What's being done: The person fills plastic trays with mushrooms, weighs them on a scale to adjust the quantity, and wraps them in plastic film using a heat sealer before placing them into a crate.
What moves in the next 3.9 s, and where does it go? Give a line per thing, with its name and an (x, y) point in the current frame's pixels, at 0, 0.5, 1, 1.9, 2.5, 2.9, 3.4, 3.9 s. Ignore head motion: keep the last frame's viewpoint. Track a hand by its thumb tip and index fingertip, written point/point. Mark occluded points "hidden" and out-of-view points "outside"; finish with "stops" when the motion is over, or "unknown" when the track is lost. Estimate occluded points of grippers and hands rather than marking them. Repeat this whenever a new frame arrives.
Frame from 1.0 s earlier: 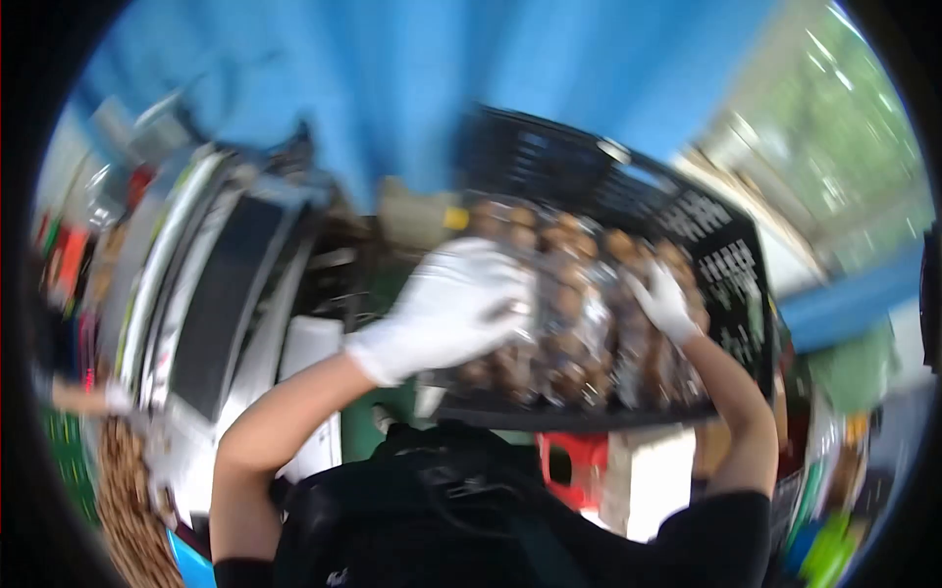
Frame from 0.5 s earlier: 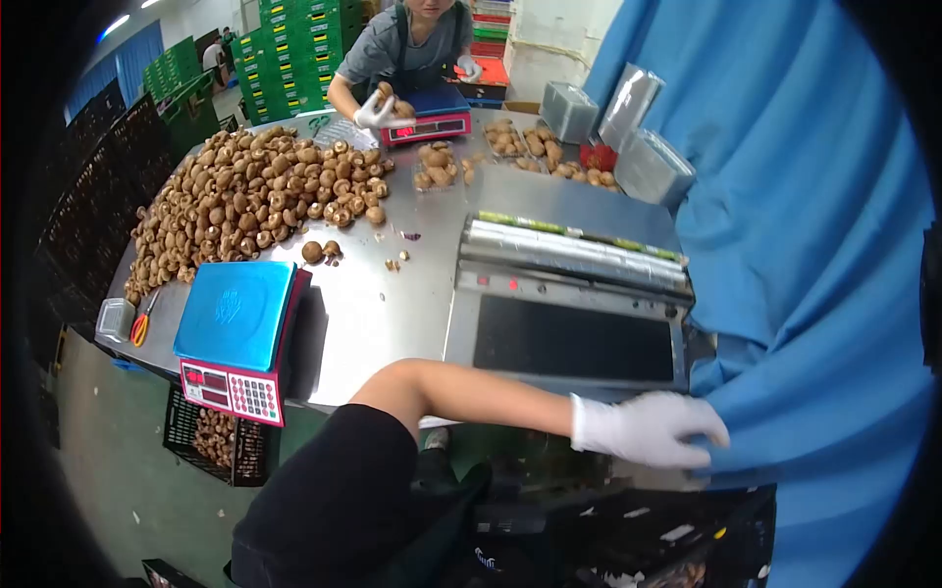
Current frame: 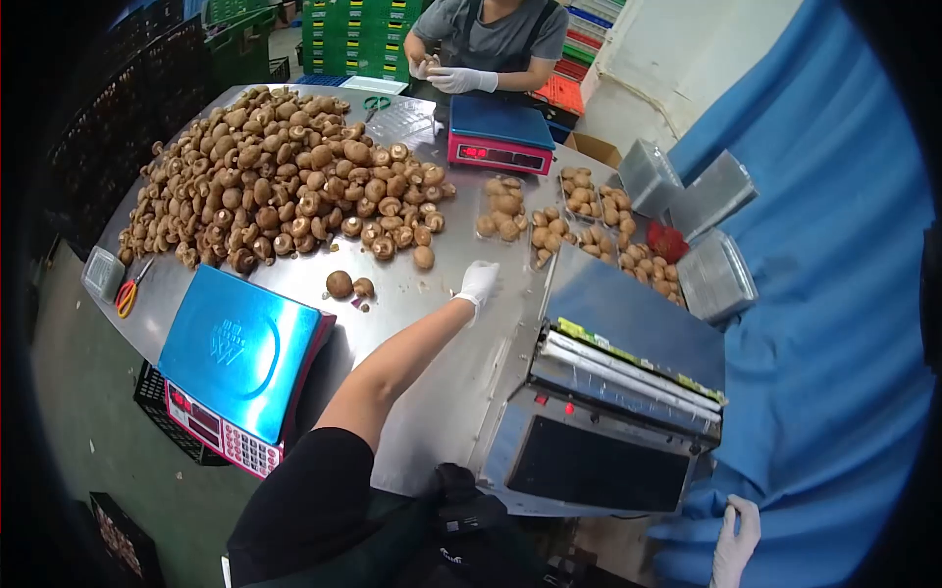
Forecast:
clear plastic tray of mushrooms: (502, 209) (501, 210) (472, 266) (464, 253) (637, 305) (658, 334) (666, 336) (666, 336)
large brown mushroom: (506, 204) (504, 206) (474, 259) (467, 249) (643, 299) (661, 324) (665, 324) (668, 301)
left hand: (497, 261)/(498, 263) (495, 245)/(501, 248) (452, 301)/(458, 308) (428, 291)/(432, 303) (582, 286)/(575, 296) (608, 307)/(597, 318) (654, 317)/(648, 288) (670, 316)/(662, 285)
right hand: (734, 510)/(735, 502) (718, 380)/(717, 377) (577, 251)/(576, 249) (515, 218)/(514, 217) (686, 326)/(686, 331) (692, 362)/(692, 365) (664, 298)/(665, 308) (704, 290)/(697, 295)

